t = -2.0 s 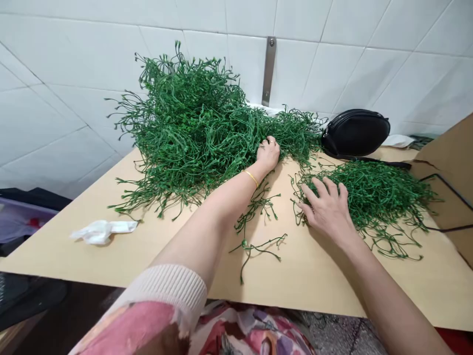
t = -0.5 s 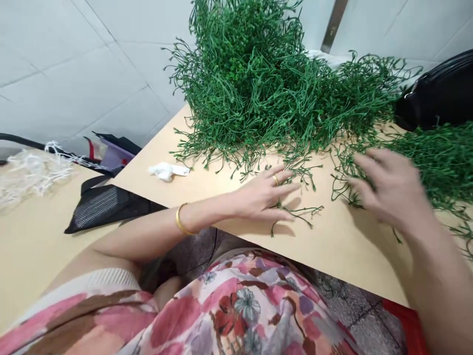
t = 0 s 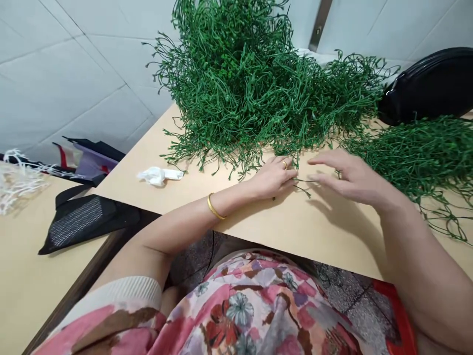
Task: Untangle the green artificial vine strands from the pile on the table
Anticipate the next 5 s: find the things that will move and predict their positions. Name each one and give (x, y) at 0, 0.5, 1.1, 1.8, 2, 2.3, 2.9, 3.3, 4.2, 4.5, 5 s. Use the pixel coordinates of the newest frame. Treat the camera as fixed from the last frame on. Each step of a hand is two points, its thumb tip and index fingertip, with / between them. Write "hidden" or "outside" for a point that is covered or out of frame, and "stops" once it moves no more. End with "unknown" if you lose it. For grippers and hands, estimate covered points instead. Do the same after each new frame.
tangled bunch of green vine strands: (308, 156) (308, 156) (308, 156) (308, 156) (309, 160) (310, 193) (309, 175) (306, 155) (318, 151) (319, 162) (308, 162)
left hand: (296, 182)/(293, 179) (294, 182)/(285, 178) (289, 171)/(294, 149) (331, 196)/(320, 203) (326, 118)/(322, 133) (325, 159)/(320, 163) (300, 140)/(296, 146) (293, 125)/(287, 127) (313, 148)/(306, 152) (315, 160)/(313, 154) (313, 157)/(311, 153)
right hand: (315, 173)/(309, 167) (291, 185)/(288, 178) (348, 146)/(339, 154) (378, 138)/(363, 148) (394, 137)/(378, 151) (355, 142)/(350, 155) (322, 161)/(320, 168) (322, 160)/(322, 168) (339, 154)/(337, 136) (324, 157)/(321, 165) (301, 173)/(310, 175)

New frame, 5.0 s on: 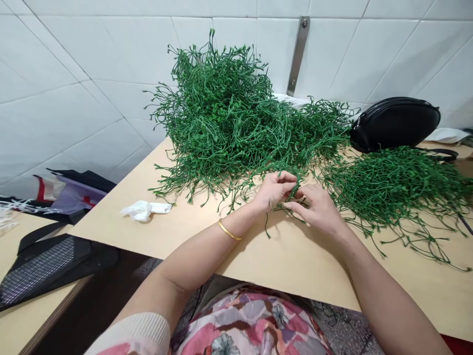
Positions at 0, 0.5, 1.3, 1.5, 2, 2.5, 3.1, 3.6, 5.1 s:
tangled bunch of green vine strands: (293, 192) (301, 189) (299, 198) (301, 200) (299, 204) (287, 201) (299, 188) (294, 197) (300, 205)
left hand: (297, 187)/(295, 183) (285, 184)/(288, 185) (300, 191)/(295, 189) (302, 194)/(299, 192) (308, 200)/(304, 194) (301, 186)/(294, 186) (292, 190)/(294, 185) (302, 188)/(294, 190) (309, 194)/(299, 199)
right hand: (288, 202)/(297, 204) (318, 184)/(312, 187) (322, 180)/(317, 178) (307, 187)/(308, 174) (316, 182)/(317, 188) (331, 178)/(326, 175) (329, 178)/(319, 176) (307, 185)/(303, 178) (308, 178)/(308, 191)

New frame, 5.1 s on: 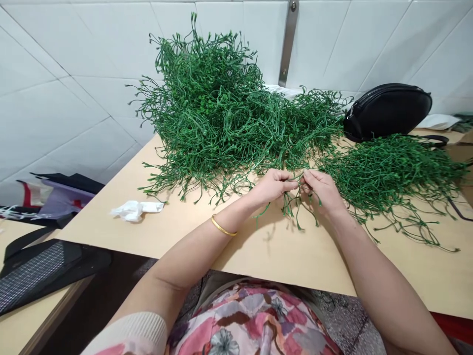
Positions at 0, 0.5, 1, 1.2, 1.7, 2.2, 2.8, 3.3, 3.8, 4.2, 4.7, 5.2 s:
tangled bunch of green vine strands: (294, 197) (294, 198) (292, 195) (288, 197) (294, 203) (292, 191) (286, 195) (287, 200) (281, 187) (284, 190) (288, 193) (284, 198)
left hand: (303, 185)/(293, 191) (307, 184)/(301, 190) (296, 182)/(293, 183) (301, 183)/(289, 188) (317, 191)/(302, 197) (300, 177)/(296, 185) (300, 181)/(290, 188) (301, 183)/(296, 191) (285, 170)/(288, 176) (287, 171)/(283, 177) (295, 173)/(289, 180) (294, 179)/(291, 183)
right hand: (301, 169)/(302, 183) (304, 164)/(304, 178) (294, 174)/(296, 187) (294, 171)/(296, 186) (320, 158)/(324, 174) (330, 161)/(321, 166) (294, 178)/(291, 183) (302, 176)/(301, 185) (344, 156)/(337, 161) (303, 177)/(292, 176) (295, 174)/(293, 185) (295, 184)/(290, 190)

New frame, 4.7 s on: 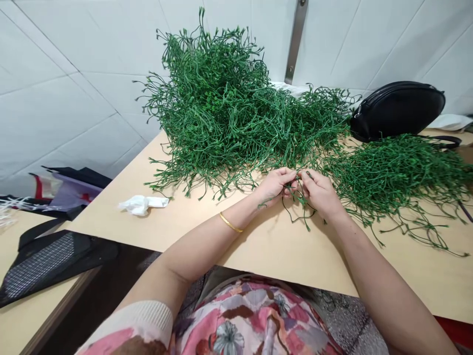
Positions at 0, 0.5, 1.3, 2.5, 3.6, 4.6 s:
tangled bunch of green vine strands: (293, 192) (288, 197) (284, 204) (280, 190) stops
left hand: (300, 172)/(293, 179) (298, 178)/(295, 182) (292, 179)/(287, 180) (294, 173)/(291, 170) (295, 177)/(292, 179) (297, 177)/(291, 178)
right hand: (300, 173)/(297, 184) (299, 183)/(294, 189) (288, 197)/(285, 199) (370, 161)/(400, 152) (295, 178)/(289, 178) (287, 188)/(285, 189)

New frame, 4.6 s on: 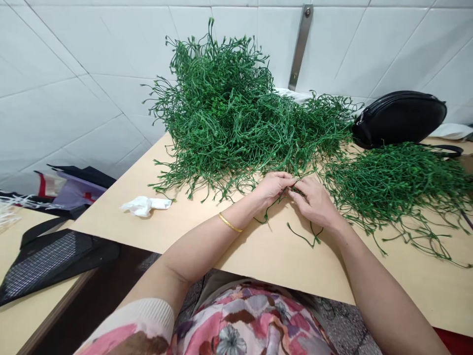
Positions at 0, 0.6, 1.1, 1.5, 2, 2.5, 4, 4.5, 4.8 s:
tangled bunch of green vine strands: (281, 197) (280, 202) (284, 206) (283, 207) (281, 209) (283, 206) (283, 214) (289, 211) (289, 206)
left hand: (300, 181)/(294, 183) (295, 176)/(291, 176) (293, 172)/(289, 176) unknown
right hand: (290, 193)/(288, 193) (288, 187)/(291, 194) (290, 188)/(290, 194) (279, 207)/(276, 211) (299, 179)/(299, 186) (297, 179)/(296, 188) (295, 197)/(292, 198) (294, 196)/(298, 204) (297, 186)/(303, 197)

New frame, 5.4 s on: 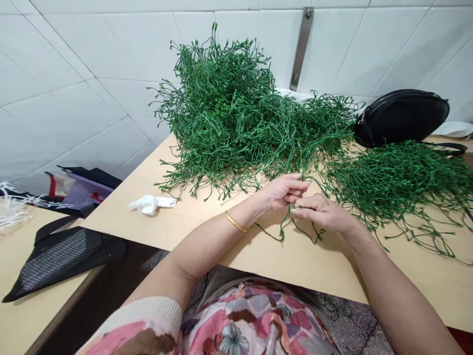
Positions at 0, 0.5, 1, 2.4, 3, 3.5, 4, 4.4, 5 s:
tangled bunch of green vine strands: (286, 215) (285, 200) (285, 199) (277, 201) (290, 189) (305, 179) (311, 181) (310, 177) (309, 187)
left hand: (313, 186)/(294, 180) (295, 164)/(293, 169) (293, 164)/(292, 169) (296, 175)/(303, 175) (304, 177)/(298, 182) (294, 183)/(295, 183) (301, 185)/(299, 189) (303, 179)/(302, 169) (308, 186)/(305, 190)
right hand: (293, 211)/(309, 221) (345, 183)/(345, 187) (313, 191)/(311, 179) (358, 163)/(350, 162) (312, 179)/(312, 186) (315, 176)/(317, 186) (324, 171)/(319, 172) stops

